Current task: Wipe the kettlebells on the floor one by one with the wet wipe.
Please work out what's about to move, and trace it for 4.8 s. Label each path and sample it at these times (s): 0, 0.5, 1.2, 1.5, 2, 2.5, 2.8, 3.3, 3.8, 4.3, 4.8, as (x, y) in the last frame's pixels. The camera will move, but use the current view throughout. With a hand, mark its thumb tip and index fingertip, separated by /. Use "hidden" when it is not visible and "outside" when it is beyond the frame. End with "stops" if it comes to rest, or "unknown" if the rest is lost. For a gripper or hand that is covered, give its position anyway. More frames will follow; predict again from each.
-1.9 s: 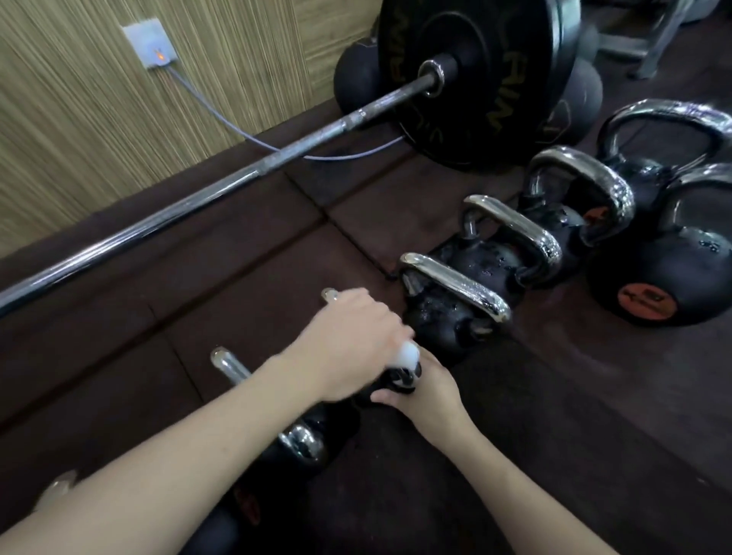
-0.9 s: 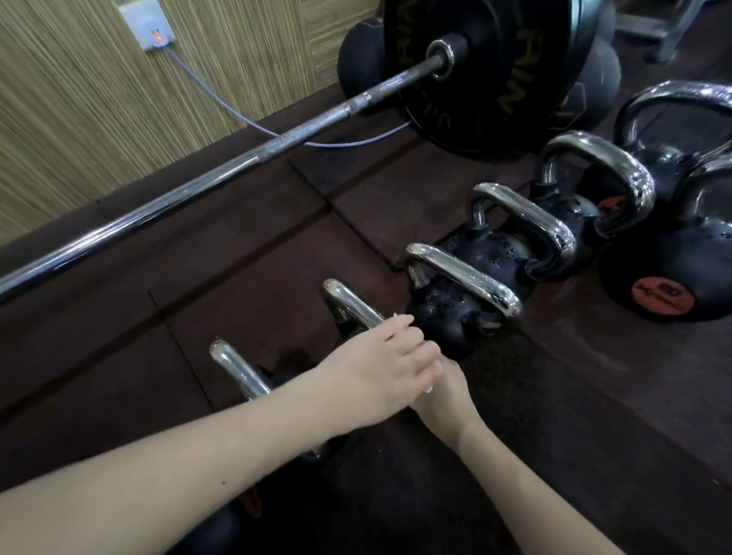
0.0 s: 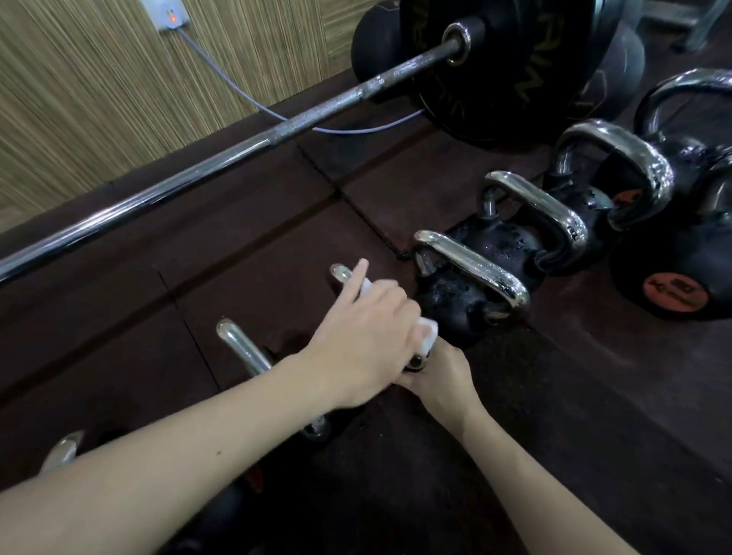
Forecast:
white wet wipe: (424, 335) (365, 267) (418, 326) (392, 297) (431, 203) (524, 310) (464, 246) (497, 278) (540, 322) (468, 242) (452, 230)
left hand: (399, 340)/(399, 322) (364, 272)/(348, 284) (403, 324)/(406, 318) (378, 302)/(395, 283) (432, 200)/(439, 195) (515, 294)/(507, 290) (446, 233)/(445, 252) (493, 277)/(481, 278) (519, 321)/(521, 316) (447, 250)/(451, 258) (454, 228)/(442, 251)
right hand: (381, 370)/(400, 335) (377, 381)/(404, 312) (381, 369)/(400, 325) (385, 378)/(406, 314) (463, 355)/(497, 308) (456, 335)/(477, 304) (455, 338)/(489, 297) (454, 337)/(480, 298) (479, 331)/(484, 323) (453, 339)/(478, 297) (454, 337)/(483, 296)

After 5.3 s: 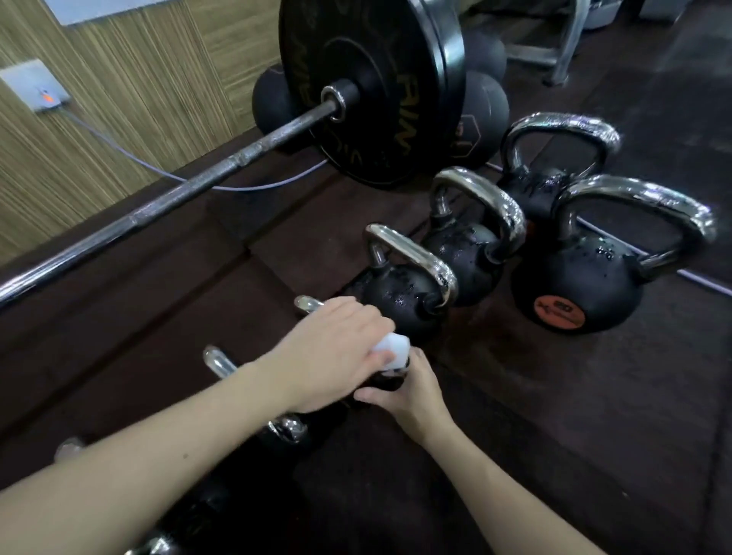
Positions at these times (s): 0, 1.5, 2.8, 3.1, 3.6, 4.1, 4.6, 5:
white wet wipe: (393, 350) (451, 278) (450, 269) (412, 235) (392, 223) (413, 234) (491, 178) (501, 195)
left hand: (385, 346)/(382, 338) (438, 273)/(438, 276) (447, 261)/(444, 267) (409, 229)/(401, 244) (393, 219)/(399, 233) (409, 224)/(410, 246) (488, 173)/(491, 178) (497, 181)/(485, 201)
right hand: (353, 396)/(376, 349) (406, 323)/(426, 281) (406, 320)/(430, 285) (404, 323)/(437, 279) (404, 322)/(438, 276) (442, 317)/(455, 285) (466, 274)/(502, 234) (466, 273)/(501, 237)

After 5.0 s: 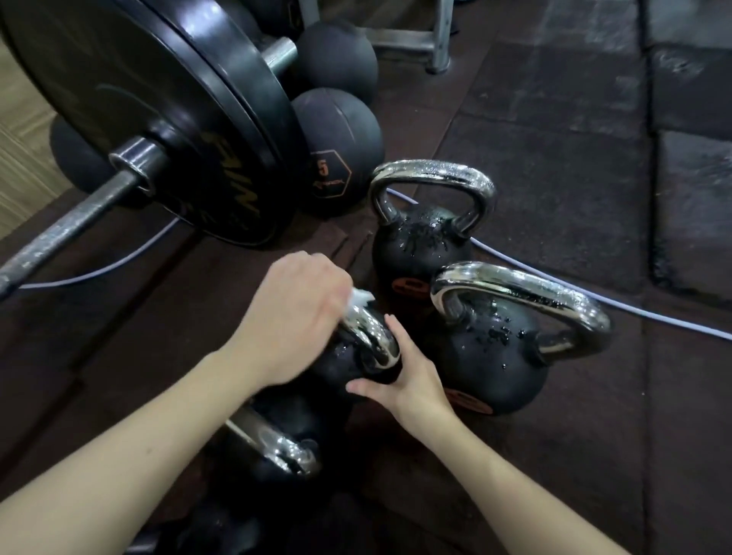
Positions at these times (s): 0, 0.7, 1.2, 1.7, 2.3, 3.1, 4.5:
white wet wipe: (359, 299) (312, 260) (371, 307) (404, 357) (401, 350) (328, 270) (613, 350)
left hand: (349, 284)/(341, 307) (313, 254)/(300, 288) (355, 305)/(356, 311) (392, 346)/(390, 338) (393, 347)/(390, 330) (317, 264)/(329, 282) (615, 365)/(595, 319)
right hand: (345, 388)/(386, 315) (344, 389)/(387, 313) (345, 389)/(380, 323) (352, 384)/(373, 338) (349, 384)/(373, 330) (345, 389)/(386, 315) (502, 406)/(517, 371)

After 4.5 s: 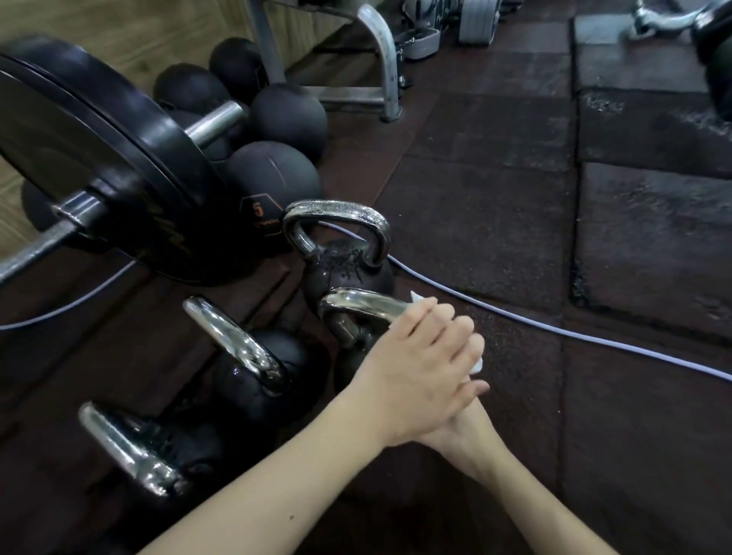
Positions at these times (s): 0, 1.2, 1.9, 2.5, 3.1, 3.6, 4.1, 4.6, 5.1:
white wet wipe: (475, 364) (326, 295) (378, 294) (403, 306) (308, 240) (239, 191) (389, 229) (317, 198) (354, 212)
left hand: (474, 377)/(462, 336) (331, 301)/(337, 285) (366, 287)/(386, 306) (399, 306)/(394, 300) unknown
right hand: (397, 425)/(407, 390) (396, 432)/(434, 343) stops

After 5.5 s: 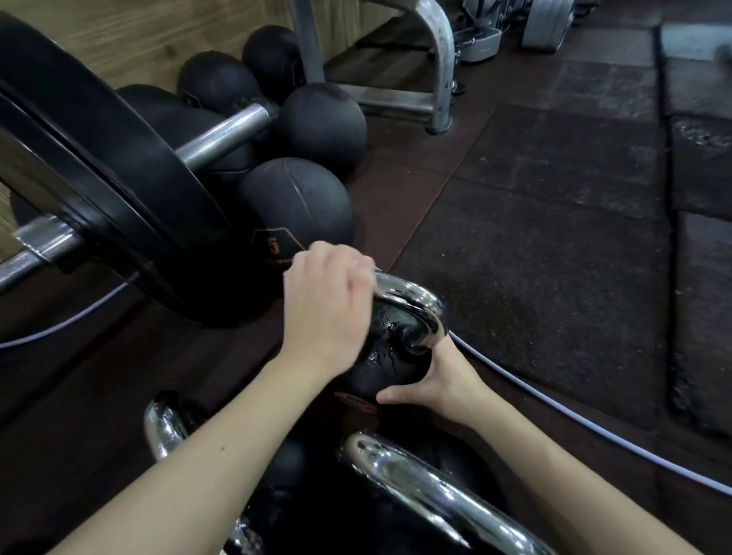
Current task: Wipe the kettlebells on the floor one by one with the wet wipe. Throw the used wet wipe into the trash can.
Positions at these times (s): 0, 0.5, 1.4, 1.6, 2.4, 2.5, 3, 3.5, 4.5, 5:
white wet wipe: (373, 271) (347, 270) (397, 267) (389, 280) (426, 298) (430, 300) (391, 295) (247, 317) hidden hidden
left hand: (361, 260)/(368, 282) (356, 262)/(352, 272) (460, 334)/(436, 319) (377, 272)/(379, 284) (364, 264)/(357, 288) (431, 307)/(408, 310) (363, 316)/(371, 262) (188, 325)/(218, 262) unknown
right hand: (377, 403)/(401, 312) (380, 401)/(404, 316) (387, 370)/(389, 335) (380, 402)/(399, 315) (379, 404)/(400, 319) (380, 396)/(399, 320) (379, 402)/(400, 316) (434, 360)/(454, 287) unknown

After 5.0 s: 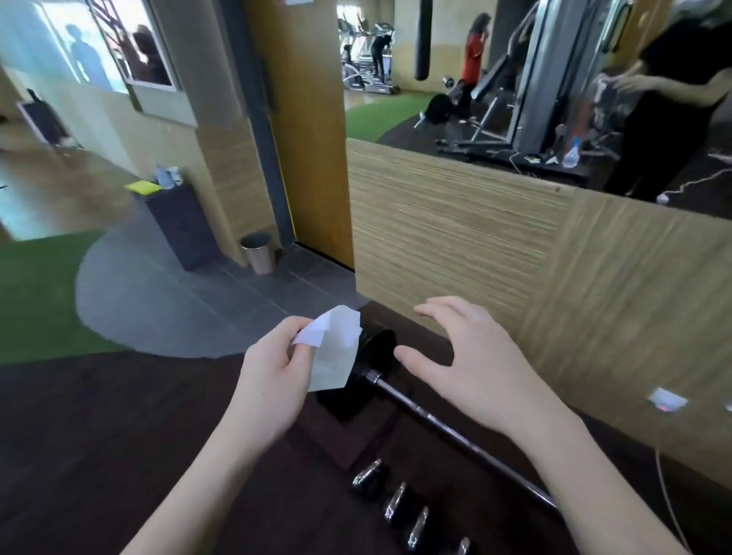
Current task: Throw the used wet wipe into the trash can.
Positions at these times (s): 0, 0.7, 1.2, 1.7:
white wet wipe: (332, 347) (75, 228) (119, 171) (155, 164)
left hand: (308, 332)/(328, 338) (53, 217)/(69, 226) (104, 167)/(116, 171) (145, 163)/(145, 164)
right hand: (397, 345)/(410, 304) (120, 212)/(151, 203) (151, 164)/(169, 162) (176, 161)/(192, 163)

